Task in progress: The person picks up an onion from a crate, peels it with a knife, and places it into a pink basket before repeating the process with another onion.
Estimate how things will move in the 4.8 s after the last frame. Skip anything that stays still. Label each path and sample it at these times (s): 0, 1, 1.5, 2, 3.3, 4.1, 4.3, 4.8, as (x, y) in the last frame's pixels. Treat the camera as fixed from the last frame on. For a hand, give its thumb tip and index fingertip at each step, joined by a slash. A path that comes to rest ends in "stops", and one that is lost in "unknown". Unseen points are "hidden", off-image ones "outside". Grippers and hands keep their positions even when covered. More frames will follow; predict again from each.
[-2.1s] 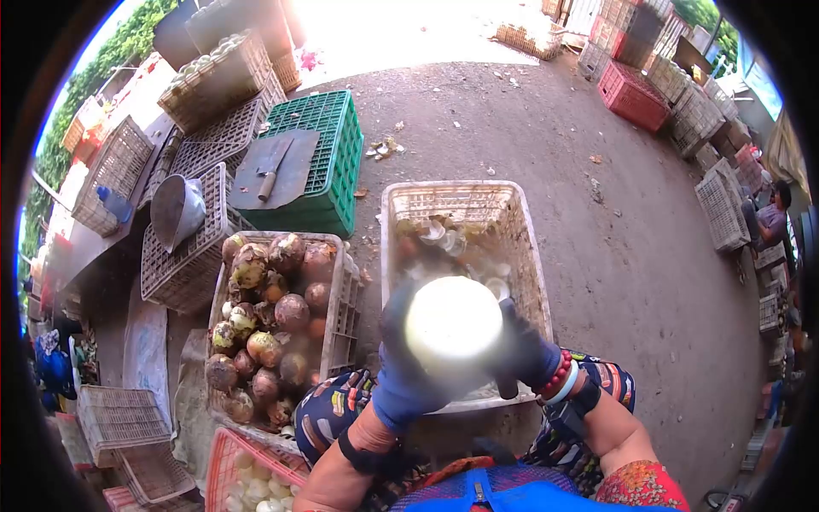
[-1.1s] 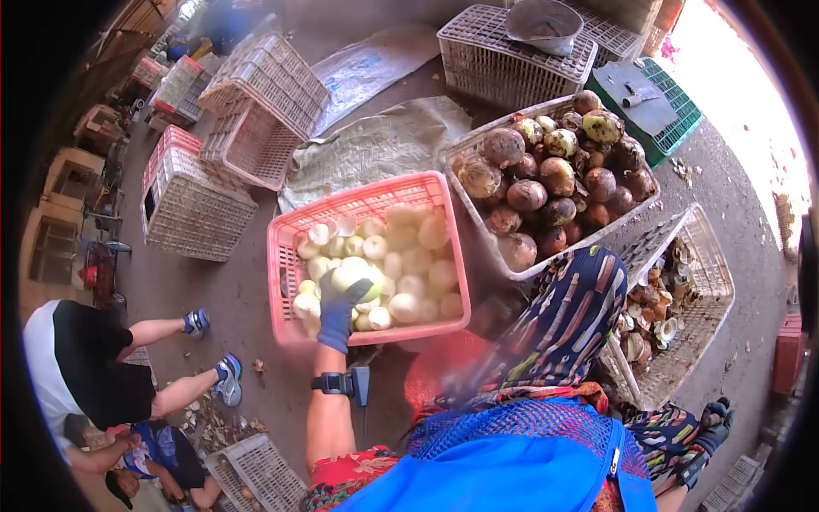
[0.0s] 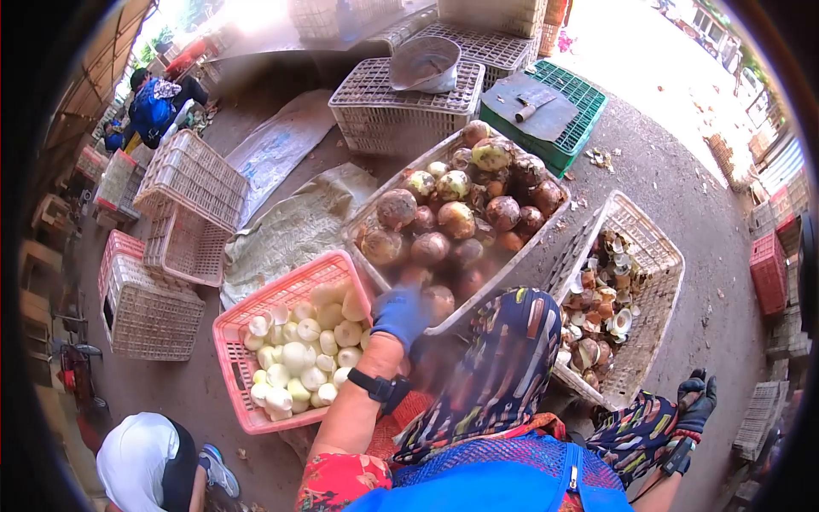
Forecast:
large onion: hidden (615, 251) (665, 297) (653, 300) (656, 298) (653, 310) (672, 291) (667, 290)
small curved knife: hidden (676, 290) (690, 313) (680, 316) (677, 314) (661, 315) (666, 301) (670, 311)
left hand: (430, 302)/(413, 295) (619, 244)/(610, 231) (666, 258)/(673, 285) (663, 291)/(655, 289) (663, 304)/(660, 278) (659, 295)/(650, 291) (670, 268)/(671, 278) (669, 272)/(665, 287)
right hand: (713, 376)/(704, 370) (679, 309)/(662, 313) (694, 327)/(678, 335) (687, 325)/(667, 332) (668, 323)/(680, 319) (659, 328)/(661, 332) (656, 324)/(658, 312) (676, 311)/(690, 288)

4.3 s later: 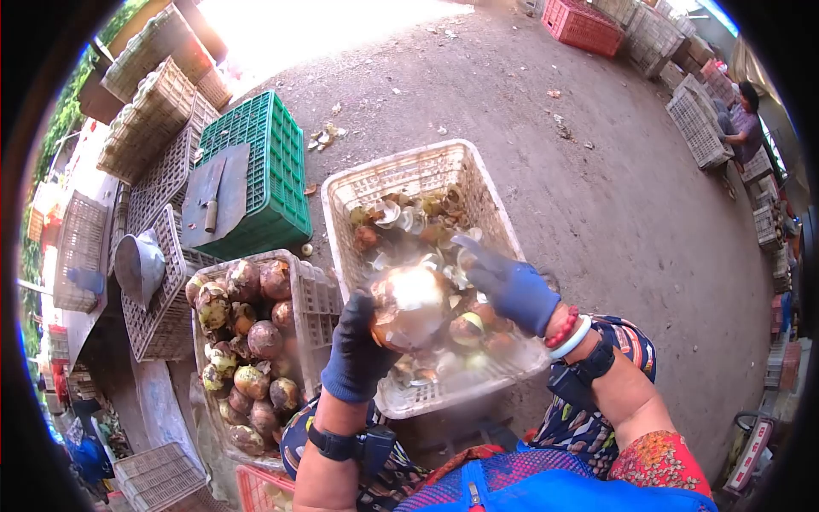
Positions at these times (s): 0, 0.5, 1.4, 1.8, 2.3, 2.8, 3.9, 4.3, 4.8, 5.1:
large onion: (407, 308) (416, 288) (406, 298) (420, 306) (435, 329) (420, 327) (419, 340) (416, 337) (424, 345) (427, 349)
small curved knife: (463, 243) (438, 321) (427, 324) (434, 318) (449, 287) (460, 263) (450, 332) (458, 312) (451, 342) (454, 343)
left hand: (358, 311)/(402, 275) (380, 289)/(424, 267) (416, 321)/(406, 276) (438, 333)/(414, 282) (441, 353)/(436, 301) (422, 363)/(404, 285) (420, 384)/(422, 297) (409, 381)/(421, 290) (414, 389)/(433, 300) (411, 387)/(440, 307)
right hand: (473, 289)/(469, 260) (446, 312)/(453, 236) (453, 326)/(443, 265) (463, 321)/(450, 269) (458, 307)/(453, 272) (474, 300)/(473, 280) (470, 352)/(451, 377) (503, 331)/(487, 377) (473, 356)/(463, 382) (473, 348)/(502, 387)

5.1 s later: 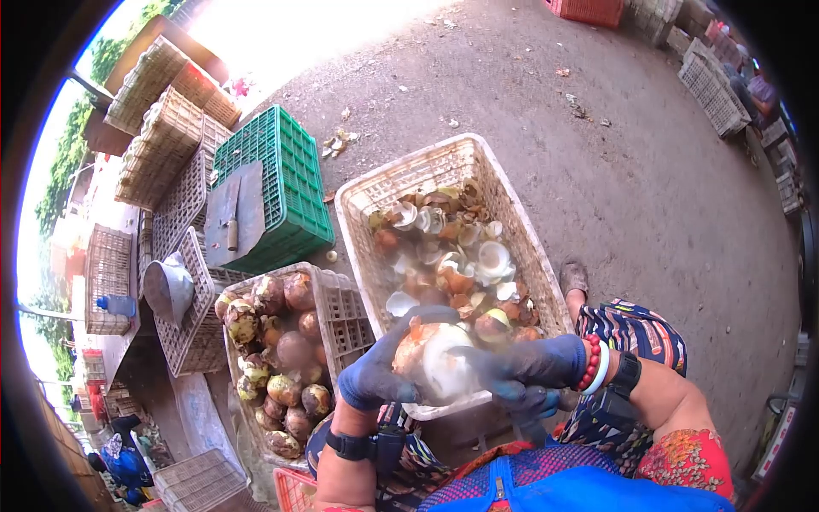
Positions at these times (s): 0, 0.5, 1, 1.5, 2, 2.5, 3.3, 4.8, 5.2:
large onion: (434, 361) (425, 356) (426, 346) (431, 359) (426, 356) (419, 355) (423, 359) (435, 363) (432, 377)
small curved knife: (463, 353) (495, 271) (465, 333) (468, 352) (462, 350) (461, 345) (462, 350) (463, 364) (457, 384)
left hand: (415, 402)/(449, 316) (411, 404)/(431, 304) (411, 391)/(433, 299) (422, 400)/(440, 317) (415, 402)/(431, 311) (405, 409)/(431, 310) (411, 415)/(425, 304) (428, 417)/(444, 318) (428, 430)/(437, 328)
right hand: (482, 358)/(512, 396) (496, 303)/(490, 311) (488, 348)/(492, 349) (488, 384)/(470, 382) (472, 367)/(492, 395) (481, 368)/(482, 381) (481, 357)/(496, 374) (484, 383)/(487, 376) (481, 398)/(501, 419)

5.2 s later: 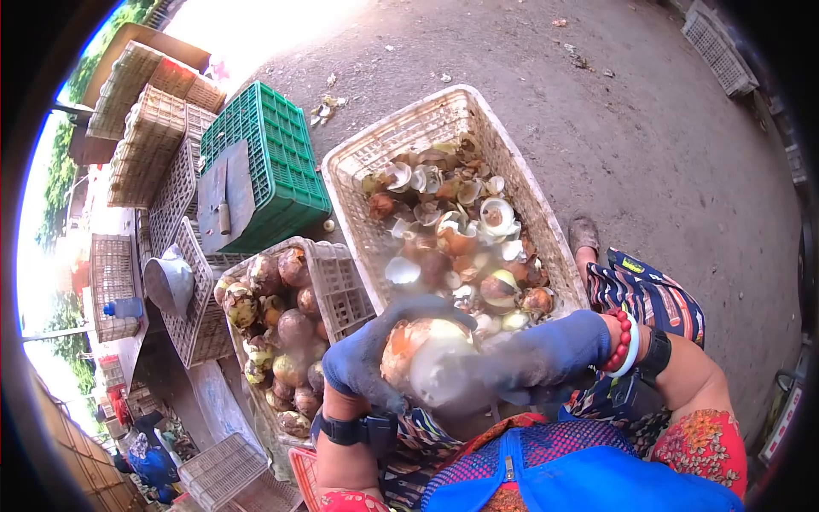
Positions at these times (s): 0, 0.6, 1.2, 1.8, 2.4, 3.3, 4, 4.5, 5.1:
large onion: (426, 360) (402, 298) (361, 263) (421, 298) (411, 289) (443, 245) (452, 273) (447, 262) (458, 264)
small curved knife: (454, 366) (467, 272) (456, 258) (445, 246) (453, 206) (460, 193) (472, 198) (481, 203) (482, 199)
left hand: (422, 421)/(431, 301) (405, 313)/(411, 269) (341, 280)/(346, 237) (404, 300)/(414, 260) (426, 303)/(408, 264) (436, 289)/(411, 232) (416, 307)/(413, 255) (453, 309)/(405, 238) (417, 297)/(415, 252)
right hand: (482, 382)/(505, 403) (482, 300)/(474, 288) (454, 343)/(444, 318) (456, 295)/(455, 271) (450, 265)/(450, 268) (452, 301)/(465, 215) (462, 322)/(455, 213) (454, 305)/(468, 182) (465, 285)/(460, 200)

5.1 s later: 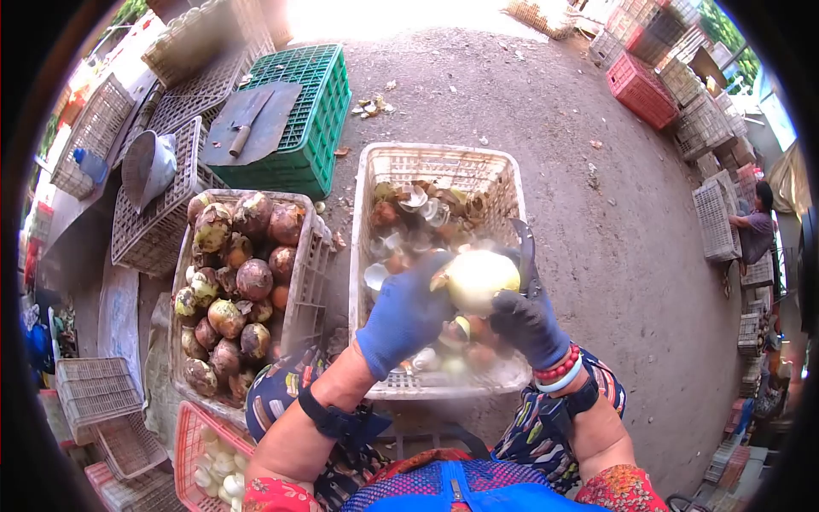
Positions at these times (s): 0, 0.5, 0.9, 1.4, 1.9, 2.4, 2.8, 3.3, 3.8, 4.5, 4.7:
large onion: (482, 282) (486, 282) (502, 273) (465, 268) (482, 268) (482, 272) (475, 270) (464, 274) (514, 264) (479, 254) (464, 261)
small curved knife: (525, 243) (510, 235) (506, 227) (503, 233) (495, 225) (484, 231) (509, 233) (504, 240) (494, 224) (538, 229) (547, 230)
left hand: (434, 295)/(451, 258) (430, 297)/(448, 282) (426, 276)/(395, 222) (458, 299)/(457, 246) (438, 278)/(438, 251) (417, 262)/(423, 252) (456, 289)/(457, 255) (433, 287)/(440, 264) (417, 271)/(427, 258) (486, 267)/(468, 234) (469, 274)/(456, 235)
right hand: (492, 297)/(499, 237) (522, 275)/(484, 248) (534, 265)/(481, 255) (466, 292)/(479, 244) (507, 264)/(477, 249) (527, 261)/(467, 251) (496, 287)/(473, 257) (485, 286)/(469, 258) (541, 261)/(485, 248) (485, 275)/(504, 242) (500, 268)/(500, 255)

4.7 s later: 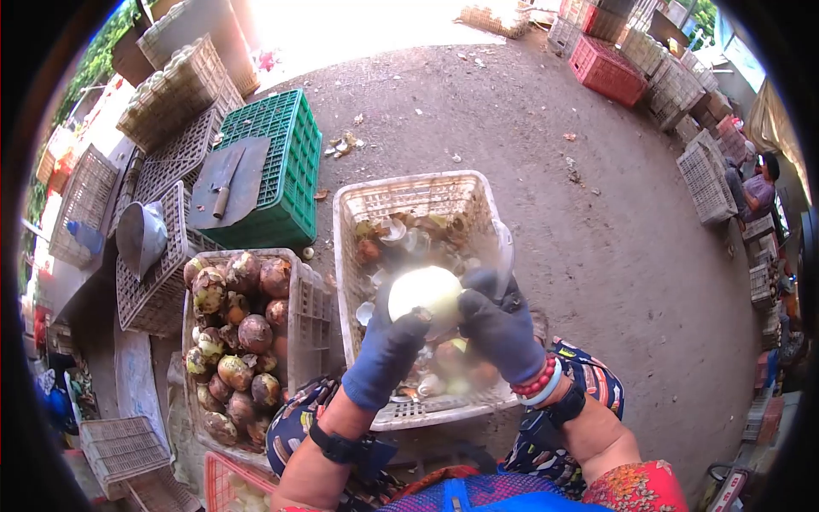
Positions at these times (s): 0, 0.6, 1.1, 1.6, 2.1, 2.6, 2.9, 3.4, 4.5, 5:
large onion: (426, 300) (419, 309) (380, 303) (416, 334) (405, 329) (399, 296) (405, 301) (400, 313) outside hidden
small curved knife: (504, 253) (454, 285) (480, 252) (481, 248) (478, 261) hidden hidden hidden hidden hidden
left hand: (428, 313)/(419, 273) (446, 341)/(395, 276) (321, 294)/(390, 281) (385, 327)/(417, 306) (420, 339)/(414, 302) (358, 298)/(409, 280) (396, 314)/(407, 286) (376, 323)/(400, 289) outside (233, 506)/(241, 511)
right hand: (461, 300)/(462, 286) (454, 331)/(455, 316) (463, 297)/(458, 281) (460, 310)/(457, 298) (455, 332)/(449, 313) (456, 314)/(460, 282) (436, 328)/(449, 271) (435, 313)/(441, 280) (423, 327)/(419, 340) (400, 366)/(390, 359)

